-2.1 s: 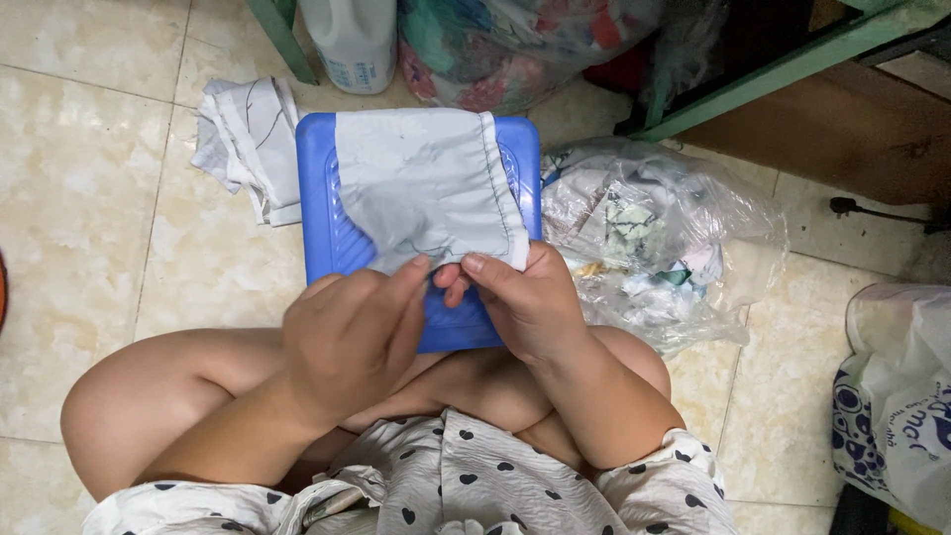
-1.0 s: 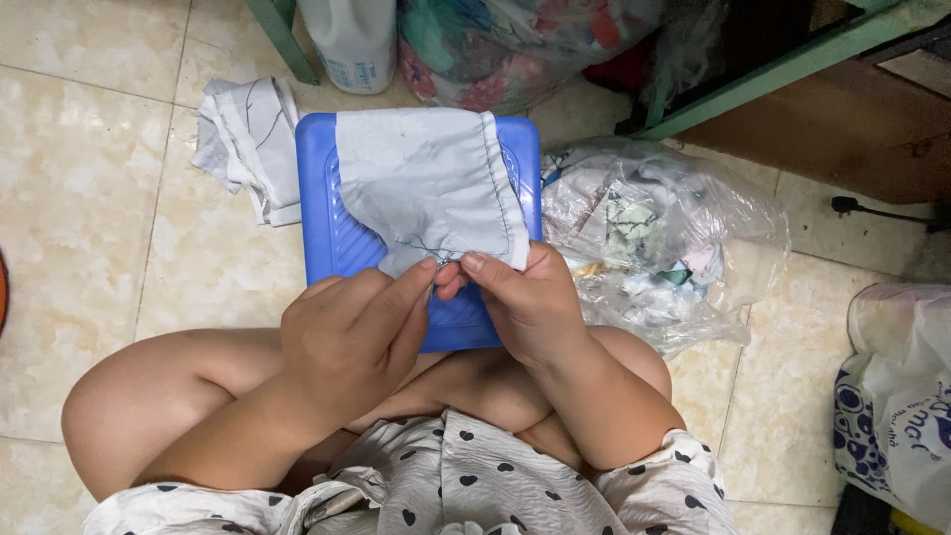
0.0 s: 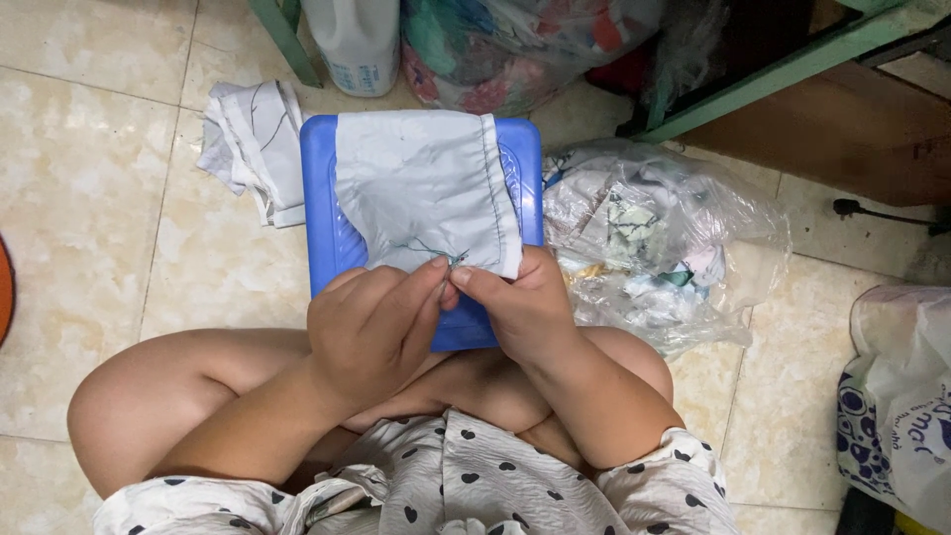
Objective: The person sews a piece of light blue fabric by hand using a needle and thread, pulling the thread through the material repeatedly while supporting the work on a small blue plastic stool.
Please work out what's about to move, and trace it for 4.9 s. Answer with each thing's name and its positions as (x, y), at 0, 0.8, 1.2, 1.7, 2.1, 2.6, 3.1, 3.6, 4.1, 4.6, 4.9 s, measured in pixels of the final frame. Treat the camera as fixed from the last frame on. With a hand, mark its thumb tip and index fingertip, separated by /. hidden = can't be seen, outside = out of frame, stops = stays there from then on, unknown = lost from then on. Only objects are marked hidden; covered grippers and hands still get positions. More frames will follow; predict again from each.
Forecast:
seam ripper with cream handle: (449, 266) (431, 280) (431, 282) (431, 280) (430, 279) (431, 277) (431, 277) (431, 283) (433, 279) (404, 256) (437, 280)
left hand: (434, 286)/(448, 255) (407, 302)/(425, 278) (409, 300)/(425, 279) (406, 299)/(422, 283) (409, 294)/(423, 277) (408, 291)/(424, 271) (410, 290)/(425, 273) (409, 293)/(431, 270) (409, 294)/(432, 267) (387, 284)/(406, 253) (409, 302)/(433, 275)

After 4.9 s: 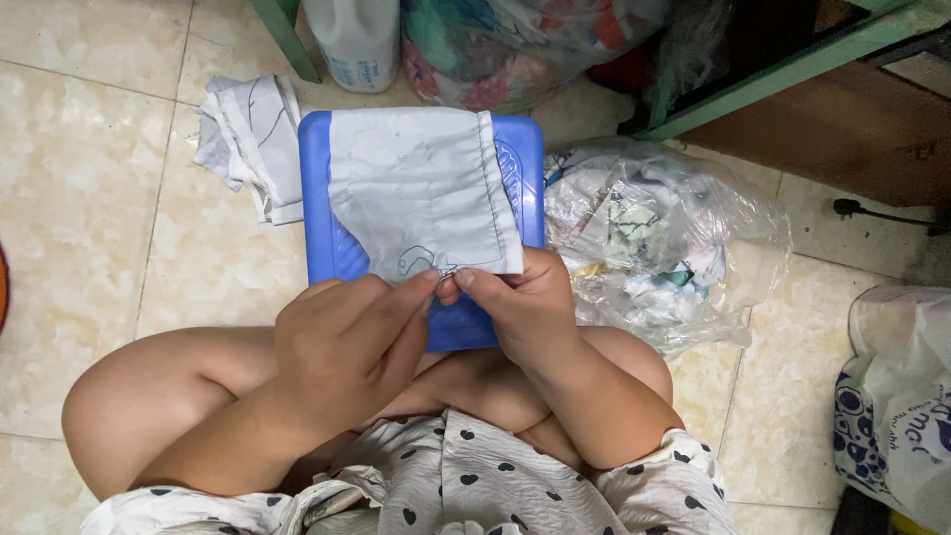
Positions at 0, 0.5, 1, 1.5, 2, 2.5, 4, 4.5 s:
light blue fabric piece: (422, 192) (421, 190) (417, 193) (417, 191) (418, 190) (412, 192) (390, 195) (382, 201)
seam ripper with cream handle: (440, 278) (442, 278) (420, 254) (444, 277) (445, 276) (418, 253) (367, 224) (392, 244)
left hand: (411, 301)/(436, 273) (413, 300)/(440, 274) (397, 288)/(424, 252) (413, 300)/(438, 273) (417, 301)/(443, 272) (396, 287)/(421, 255) (362, 248)/(365, 215) unknown
right hand: (455, 272)/(453, 285) (454, 272)/(452, 286) (450, 281)/(444, 293) (453, 276)/(446, 289) (453, 270)/(446, 281) (445, 279)/(435, 290) (416, 292)/(407, 302) (408, 282)/(401, 290)

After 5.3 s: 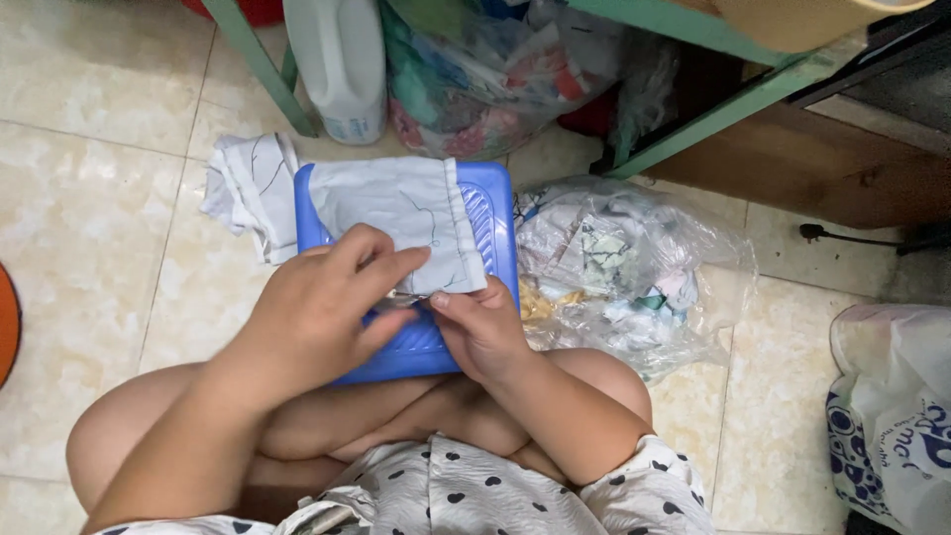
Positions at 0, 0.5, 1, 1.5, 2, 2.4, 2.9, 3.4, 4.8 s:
light blue fabric piece: (401, 220) (376, 231) stops
seam ripper with cream handle: (398, 302) (370, 347) (342, 312) (404, 315) (406, 312) (409, 313) (412, 314) (414, 315) (428, 311)
left hand: (398, 317)/(422, 259) (358, 297)/(397, 287) (355, 328)/(353, 258) (373, 356)/(396, 313) (376, 352)/(400, 313) (379, 352)/(402, 311) (369, 346)/(397, 310) (383, 349)/(405, 312) (403, 336)/(431, 303)
right hand: (432, 299)/(429, 268) (434, 300)/(418, 296) (430, 303)/(423, 321) (425, 307)/(417, 324) (424, 306)/(417, 323) (423, 305)/(418, 322) (425, 308)/(415, 325) (424, 308)/(418, 328) (429, 310)/(421, 320)

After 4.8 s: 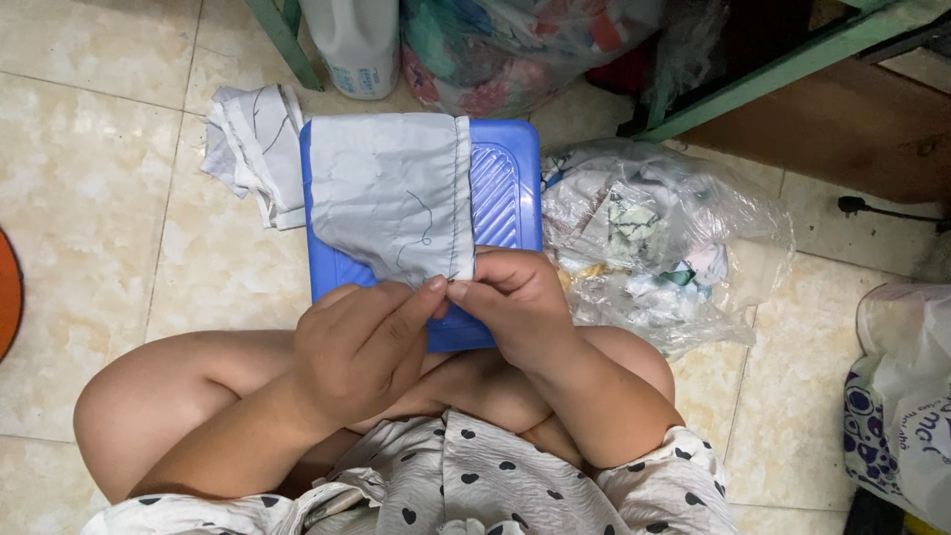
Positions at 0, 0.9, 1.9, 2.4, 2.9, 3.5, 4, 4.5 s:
seam ripper with cream handle: (446, 284) (437, 283) (432, 287) (434, 282) (434, 284) (442, 302) (410, 271) (383, 245)
left hand: (418, 310)/(450, 275) (394, 304)/(430, 279) (391, 303)/(426, 284) (392, 304)/(428, 283) (392, 305)/(429, 285) (412, 311)/(439, 302) (393, 316)/(416, 305) (406, 251)/(435, 209)
right hand: (445, 281)/(437, 292) (451, 284)/(447, 297) (454, 288)/(450, 300) (459, 288)/(456, 309) (459, 290)/(452, 307) (471, 304)/(458, 318) (451, 293)/(448, 316) (438, 283)/(443, 305)

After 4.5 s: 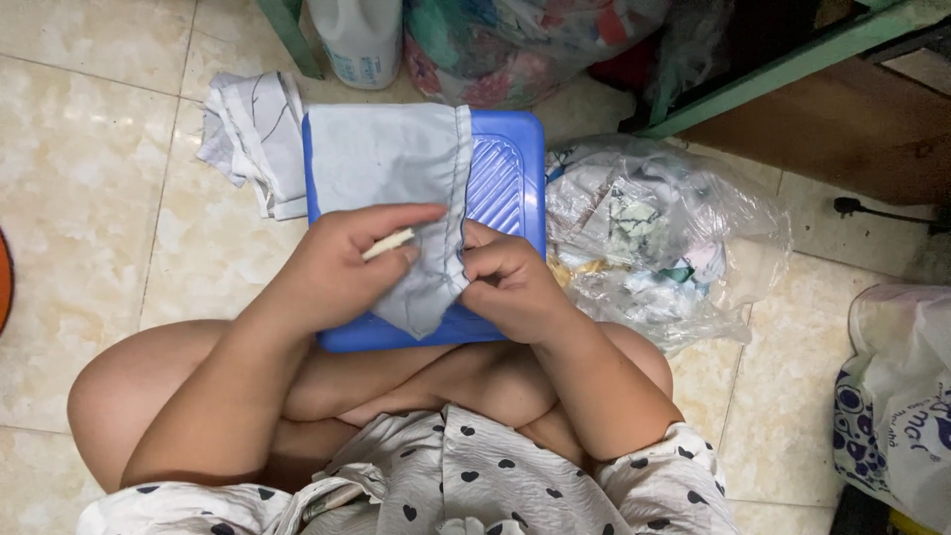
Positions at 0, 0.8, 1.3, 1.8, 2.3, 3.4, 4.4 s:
light blue fabric piece: (395, 193) (386, 191) (396, 191) (397, 195) (398, 198) (377, 197) (388, 220)
seam ripper with cream handle: (389, 242) (401, 225) (411, 269) (454, 273) (462, 291) (389, 259) (360, 214)
left hand: (412, 249)/(442, 207) (407, 227)/(416, 220) (410, 275)/(438, 242) (423, 292)/(445, 275) (432, 303)/(454, 292) (404, 260)/(435, 231) (377, 203)/(390, 198)
right hand: (443, 282)/(449, 303) (467, 281)/(438, 250) (468, 276)/(462, 271) (474, 279)/(462, 286) (472, 285)/(460, 286) (448, 322)/(416, 320) (467, 288)/(475, 311)

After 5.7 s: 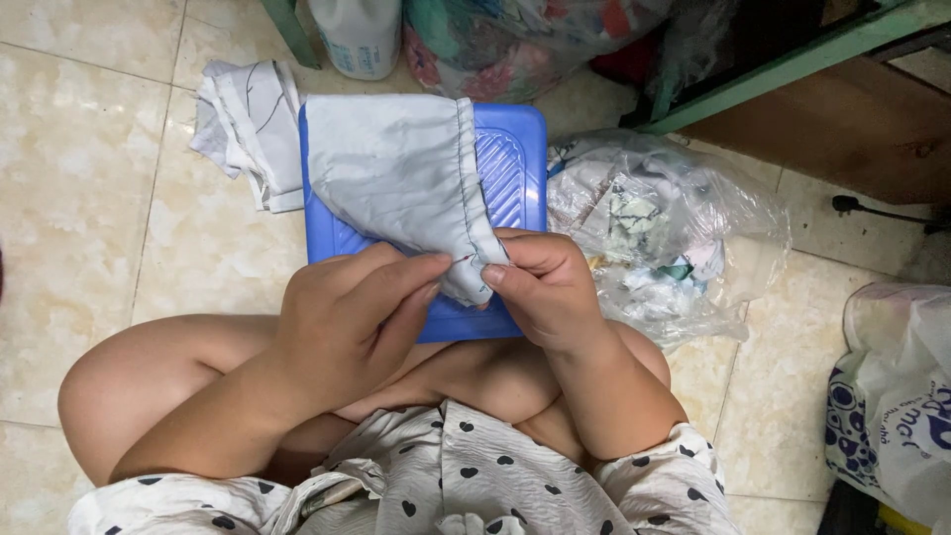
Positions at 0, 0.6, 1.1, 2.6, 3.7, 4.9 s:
light blue fabric piece: (401, 183) (404, 183) (402, 183) (397, 182) (402, 187) (375, 189)
seam ripper with cream handle: (455, 262) (451, 269) (455, 264) (450, 261) (438, 257) (354, 269)
left hand: (423, 281)/(453, 258) (422, 291)/(449, 268) (419, 283)/(449, 261) (415, 278)/(444, 259) (407, 273)/(432, 257) (385, 272)/(410, 230)
right hand: (484, 271)/(466, 255) (479, 273)/(463, 255) (480, 274)/(464, 253) (476, 276)/(460, 254) (482, 276)/(461, 252) (445, 326)/(417, 285)

